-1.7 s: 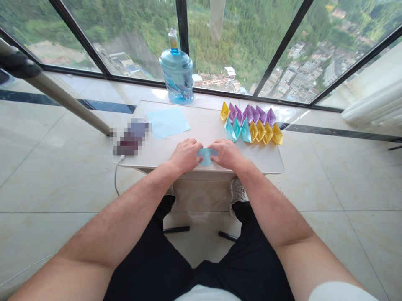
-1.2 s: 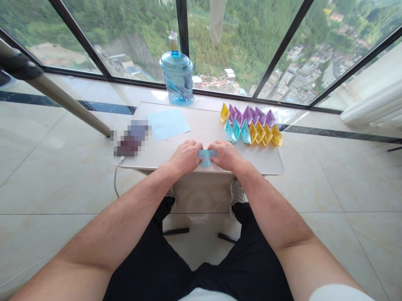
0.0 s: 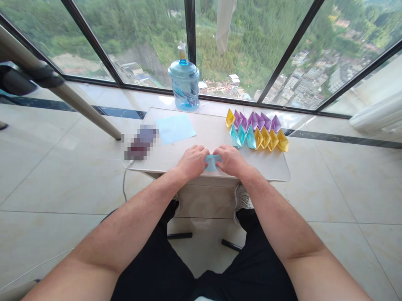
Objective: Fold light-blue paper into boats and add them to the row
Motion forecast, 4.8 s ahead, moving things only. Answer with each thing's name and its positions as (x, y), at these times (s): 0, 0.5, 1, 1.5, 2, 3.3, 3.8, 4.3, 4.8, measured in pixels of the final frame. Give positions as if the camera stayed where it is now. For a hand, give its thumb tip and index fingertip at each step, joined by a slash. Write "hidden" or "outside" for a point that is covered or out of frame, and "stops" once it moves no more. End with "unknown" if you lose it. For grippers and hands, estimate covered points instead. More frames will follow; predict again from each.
folded light-blue paper: (212, 162) (212, 162) (211, 162) (206, 141) (210, 145) (211, 148) (213, 150) (211, 164) (210, 166)
left hand: (207, 164)/(209, 157) (207, 164)/(208, 157) (205, 164)/(207, 155) (211, 145)/(207, 144) (213, 147)/(211, 145) (204, 145)/(201, 136) (205, 147)/(204, 138) (206, 161)/(205, 158) (206, 160)/(207, 159)
right hand: (216, 163)/(214, 156) (217, 162)/(214, 156) (217, 162)/(214, 156) (216, 145)/(218, 148) (217, 143)/(218, 149) (218, 147)/(223, 144) (220, 146)/(226, 145) (215, 161)/(218, 157) (212, 162)/(209, 158)

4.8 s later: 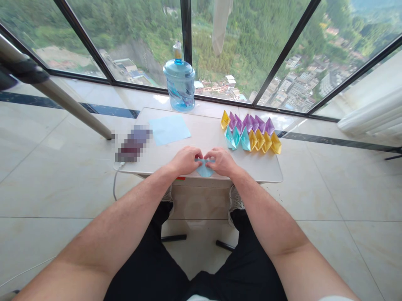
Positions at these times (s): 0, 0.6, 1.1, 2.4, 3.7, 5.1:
left hand: (201, 162)/(201, 161) (199, 162)/(200, 162) (193, 162)/(197, 162) (198, 162)/(200, 165) (202, 166)/(204, 161) (201, 171)/(204, 158)
right hand: (207, 164)/(204, 160) (207, 162)/(208, 161) (212, 164)/(211, 163) (215, 162)/(214, 165) (216, 166)/(215, 168) (223, 169)/(221, 161)

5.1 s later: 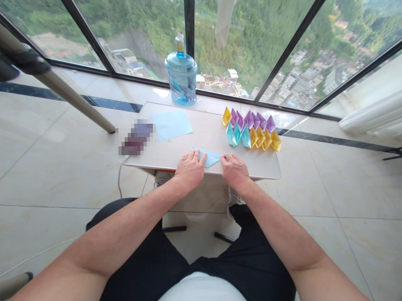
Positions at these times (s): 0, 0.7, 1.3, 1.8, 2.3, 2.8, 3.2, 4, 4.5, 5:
folded light-blue paper: (209, 158) (210, 159) (210, 157) (207, 156) (205, 145) (211, 149) (213, 150) (214, 151) (211, 157) (209, 154)
left hand: (202, 166)/(205, 154) (202, 167)/(205, 153) (212, 164)/(211, 154) (211, 154)/(213, 153) (205, 140)/(199, 137) (207, 142)/(201, 142) (207, 143)/(204, 143) (203, 144)/(201, 144) (208, 147)/(202, 146) (207, 150)/(205, 151)
right hand: (223, 164)/(221, 157) (228, 164)/(227, 157) (220, 156)/(218, 157) (217, 148)/(217, 143) (212, 149)/(215, 154) (221, 147)/(222, 150) (222, 145)/(220, 146) (229, 150)/(225, 146) (223, 151)/(220, 152) (216, 153)/(215, 146)

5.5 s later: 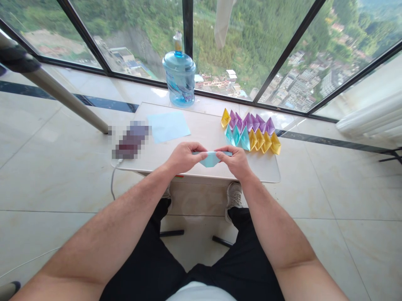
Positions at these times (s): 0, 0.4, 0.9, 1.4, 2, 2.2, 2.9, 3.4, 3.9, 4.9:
left hand: (208, 154)/(207, 155) (209, 153)/(207, 154) (209, 155)/(208, 154) (208, 154)/(207, 155) (208, 155)/(206, 158) (208, 154)/(206, 156) (209, 156)/(207, 158) (207, 150)/(204, 150) (205, 145)/(200, 146) (208, 147)/(202, 152)
right hand: (215, 154)/(214, 152) (214, 155)/(214, 152) (214, 155)/(214, 152) (214, 154)/(213, 152) (210, 154)/(214, 156) (214, 151)/(216, 155) (215, 151)/(214, 152) (221, 146)/(222, 149) (220, 148)/(221, 151) (208, 156)/(211, 163)

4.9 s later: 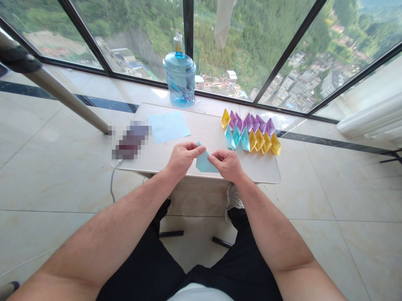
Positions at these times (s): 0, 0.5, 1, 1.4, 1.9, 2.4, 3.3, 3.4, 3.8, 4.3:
folded light-blue paper: (205, 161) (202, 164) (203, 164) (202, 164) (202, 160) (200, 155) (195, 146) (196, 146) (203, 150) (214, 148)
left hand: (208, 147)/(201, 153) (204, 145)/(199, 147) (212, 154)/(207, 156) (212, 152)/(203, 157) (210, 150)/(203, 155) (208, 151)/(204, 151) (199, 140)/(197, 145) (201, 141)/(198, 147) (203, 148)/(203, 156) (207, 144)/(207, 146)
right hand: (208, 157)/(210, 163) (206, 159)/(210, 165) (206, 158)/(210, 166) (205, 156)/(209, 165) (206, 155)/(208, 162) (208, 156)/(209, 162) (211, 153)/(213, 159) (212, 152)/(214, 151) (205, 158)/(206, 147) (216, 148)/(215, 150)

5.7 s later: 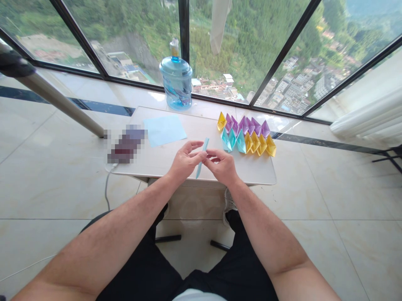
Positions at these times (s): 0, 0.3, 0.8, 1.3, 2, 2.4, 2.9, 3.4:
left hand: (208, 153)/(204, 144) (209, 155)/(206, 146) (209, 154)/(205, 144) (209, 154)/(204, 144) (208, 154)/(203, 144) (208, 154)/(204, 144) (206, 152)/(202, 143) (170, 139)/(165, 129)

